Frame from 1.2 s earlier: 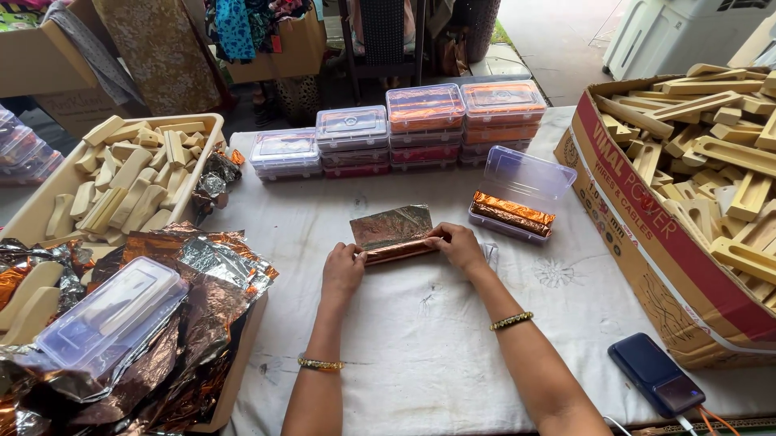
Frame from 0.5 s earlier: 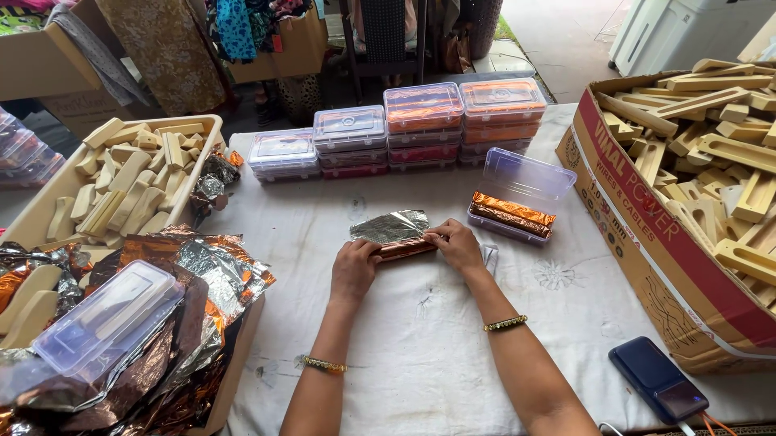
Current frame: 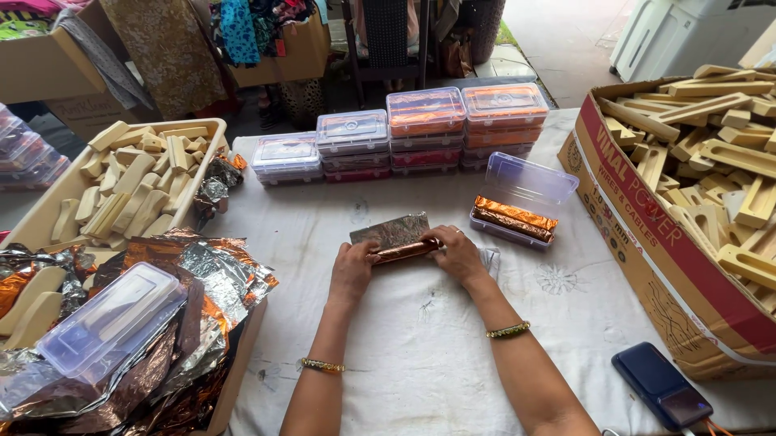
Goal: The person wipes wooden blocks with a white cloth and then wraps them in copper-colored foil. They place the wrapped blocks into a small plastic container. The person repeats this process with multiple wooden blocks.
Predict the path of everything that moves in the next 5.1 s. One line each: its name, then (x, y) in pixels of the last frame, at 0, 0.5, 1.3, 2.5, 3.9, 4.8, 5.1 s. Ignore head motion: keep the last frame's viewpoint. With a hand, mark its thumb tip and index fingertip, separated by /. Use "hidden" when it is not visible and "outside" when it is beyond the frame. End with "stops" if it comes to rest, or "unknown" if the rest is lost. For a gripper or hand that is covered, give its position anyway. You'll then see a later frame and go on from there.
copper foil-wrapped wooden block: (404, 251) (402, 252) (399, 249) (402, 248) (522, 195) (516, 202) (519, 201)
left hand: (378, 255)/(375, 244) (383, 268)/(373, 251) (375, 253)/(370, 248) (368, 260)/(370, 238) (487, 189)/(493, 179) (488, 198)/(490, 192) (489, 199)/(490, 195)
right hand: (428, 253)/(423, 237) (426, 252)/(427, 241) (419, 256)/(426, 241) (429, 253)/(427, 235) (545, 213)/(549, 200) (552, 210)/(543, 204) (558, 210)/(542, 207)

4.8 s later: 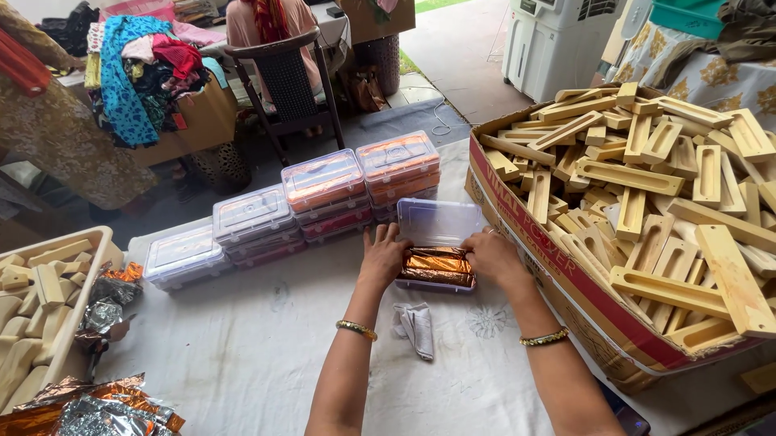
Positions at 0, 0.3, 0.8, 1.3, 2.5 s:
small clear purple plastic container with hinged lid: (436, 257) (436, 257) (436, 257) (437, 258) (423, 247)
left hand: (410, 253)/(411, 245) (409, 255)/(410, 250) (386, 259)/(382, 244) (403, 290)/(398, 263) (394, 273)/(384, 256)
right hand: (471, 254)/(462, 248) (477, 253)/(463, 251) (447, 244)/(454, 206) (440, 289)/(440, 270) (448, 275)/(451, 240)

